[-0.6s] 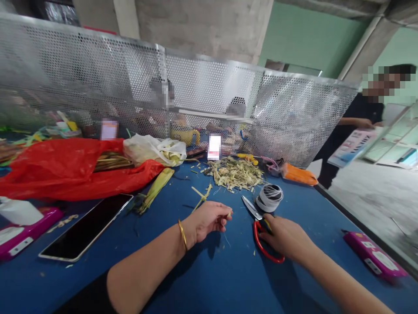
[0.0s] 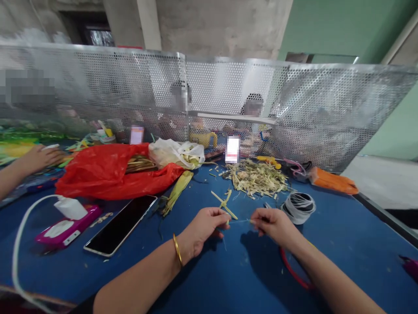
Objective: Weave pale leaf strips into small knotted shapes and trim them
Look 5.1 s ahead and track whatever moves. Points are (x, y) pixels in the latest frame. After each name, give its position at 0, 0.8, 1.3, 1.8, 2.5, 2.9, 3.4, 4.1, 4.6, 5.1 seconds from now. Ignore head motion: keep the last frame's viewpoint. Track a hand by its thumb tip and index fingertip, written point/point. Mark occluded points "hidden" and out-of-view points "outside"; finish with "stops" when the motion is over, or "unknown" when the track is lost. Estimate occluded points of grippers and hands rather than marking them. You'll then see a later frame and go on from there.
cross-shaped woven leaf strips: (224, 204) (224, 204) (224, 204) (224, 204) (234, 209) (237, 213) (238, 217) stops
small leaf piece with thin string: (231, 222) (236, 217) (236, 221) (240, 218) (246, 211) (241, 217) (249, 211) (242, 217) stops
left hand: (234, 216)/(231, 220) (239, 214)/(238, 215) unknown
right hand: (250, 221)/(253, 228) (236, 217)/(240, 216) (235, 222)/(239, 217) (238, 220)/(242, 217) (247, 211)/(249, 207) (242, 220)/(242, 217) (250, 213)/(249, 215) (245, 218)/(245, 221) (245, 218)/(245, 222) (245, 218)/(246, 218)

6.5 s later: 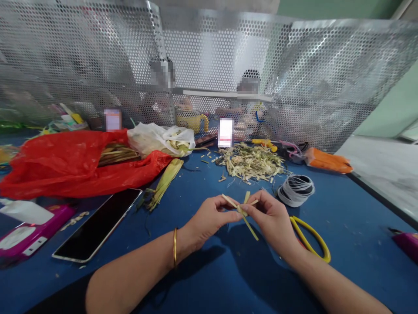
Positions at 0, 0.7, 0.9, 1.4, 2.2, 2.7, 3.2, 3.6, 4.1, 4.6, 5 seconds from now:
cross-shaped woven leaf strips: (240, 209) (240, 212) (238, 212) (234, 217) (235, 215) (235, 210) (219, 205) (225, 210) (223, 207) (239, 228) (227, 204)
small leaf piece with thin string: (242, 208) (240, 209) (239, 209) (237, 217) (239, 217) (238, 213) (227, 217) (231, 215) (232, 212) (241, 223) (233, 210)
left hand: (247, 216)/(244, 211) (247, 215)/(241, 209) (246, 216)/(240, 210) (244, 222)/(235, 216) (246, 216)/(242, 221) (236, 212)/(234, 220) (223, 202)/(224, 210) (231, 206)/(235, 212) (229, 205)/(227, 211) (242, 232)/(238, 242) (231, 205)/(230, 211)
right hand: (242, 204)/(247, 204) (241, 206)/(247, 212) (241, 207)/(246, 211) (245, 216)/(237, 218) (246, 216)/(243, 224) (243, 211)/(240, 213) (240, 214)/(237, 216) (238, 209)/(241, 215) (243, 212)/(245, 219) (240, 212)/(246, 220) (236, 215)/(241, 227)

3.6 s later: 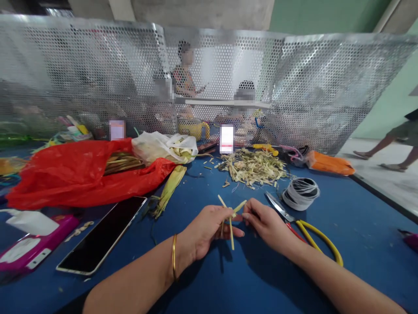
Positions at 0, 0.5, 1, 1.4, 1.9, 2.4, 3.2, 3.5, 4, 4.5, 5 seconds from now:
cross-shaped woven leaf strips: (231, 215) (230, 211) (247, 232) (233, 208) (247, 223) (236, 216) (238, 215) (247, 222) (233, 211) (244, 232) (238, 212)
small leaf piece with thin string: (238, 219) (238, 216) (248, 227) (239, 214) (249, 220) (238, 225) (240, 222) (249, 219) (239, 219) (247, 225) (242, 218)
left hand: (238, 210)/(242, 216) (236, 209)/(234, 215) (251, 235)/(247, 246) (238, 209)/(237, 215) (251, 226)/(250, 234) (236, 218)/(238, 226) (239, 217)/(239, 224) (251, 225)/(249, 234) (238, 211)/(237, 214) (246, 236)/(246, 240) (242, 214)/(240, 215)
right hand: (244, 213)/(248, 219) (250, 215)/(253, 223) (247, 215)/(254, 224) (243, 219)/(248, 231) (249, 212)/(255, 220) (249, 235)/(243, 244) (247, 227)/(244, 237) (246, 215)/(252, 223) (241, 219)/(245, 231) (249, 218)/(252, 228) (244, 219)/(244, 226)

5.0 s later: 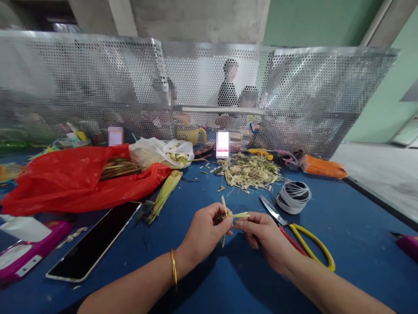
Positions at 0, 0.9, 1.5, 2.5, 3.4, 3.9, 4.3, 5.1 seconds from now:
cross-shaped woven leaf strips: (229, 215) (233, 218) (236, 234) (228, 225) (229, 218) (227, 220) (224, 220) (220, 216)
small leaf piece with thin string: (233, 222) (236, 222) (239, 229) (233, 227) hidden hidden hidden hidden
left hand: (233, 217)/(232, 219) (239, 221)/(236, 222) (239, 239)/(238, 242) (233, 228)/(231, 233) (235, 216)/(242, 218) (234, 218)/(233, 221) (230, 217)/(226, 226) (228, 214)/(221, 223)
right hand: (235, 222)/(236, 230) (237, 222)/(240, 229) (240, 222)/(245, 232) (239, 222)/(238, 231) (227, 232)/(224, 230) (239, 218)/(247, 230) (246, 211)/(244, 216) (272, 223)/(270, 213)

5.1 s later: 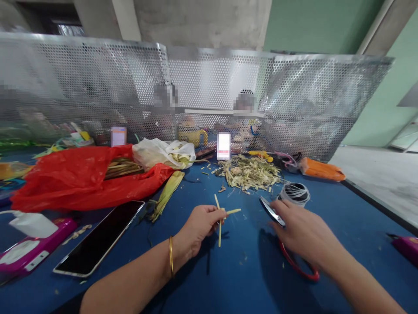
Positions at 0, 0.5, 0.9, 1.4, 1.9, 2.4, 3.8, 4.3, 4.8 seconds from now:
scissors with red and yellow handles: (289, 234) (289, 232) (277, 203) (262, 205) (265, 207) (262, 208) (269, 204) (268, 205) (270, 201)
cross-shaped woven leaf strips: (222, 215) (217, 208) (223, 192) (219, 184) (225, 187) (227, 189) (228, 189) (230, 191) (220, 178)
left hand: (230, 213)/(223, 222) (224, 206)/(218, 214) (229, 188)/(222, 194) (221, 180)/(218, 186) (229, 184)/(225, 189) (231, 186)/(229, 190) (230, 187)/(229, 191) (234, 189)/(231, 194) (223, 179)/(222, 178)
right hand: (272, 222)/(270, 213) (306, 244)/(288, 221) (264, 210)/(257, 200) (255, 201)/(249, 208) (250, 204)/(253, 215) (247, 205)/(248, 213) (254, 206)/(261, 216) (253, 208)/(260, 215) (256, 207)/(249, 199)

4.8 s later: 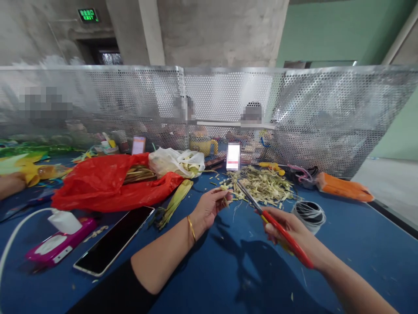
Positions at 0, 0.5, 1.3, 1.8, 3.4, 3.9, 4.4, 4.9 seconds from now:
scissors with red and yellow handles: (272, 222) (269, 230) (269, 230) (269, 230) (251, 254) (252, 252) (250, 255) (252, 256)
left hand: (228, 192)/(227, 191) (227, 191)/(224, 191) (229, 193)/(228, 191) (229, 194)/(228, 192) (258, 190)/(255, 187) (247, 174)/(238, 173) (229, 172)/(224, 169) (269, 187)/(261, 176)
right hand: (259, 226)/(253, 216) (256, 233)/(252, 218) (258, 229)/(255, 222) (258, 229)/(256, 224) (263, 268)/(258, 254) (260, 264)/(255, 250) stops

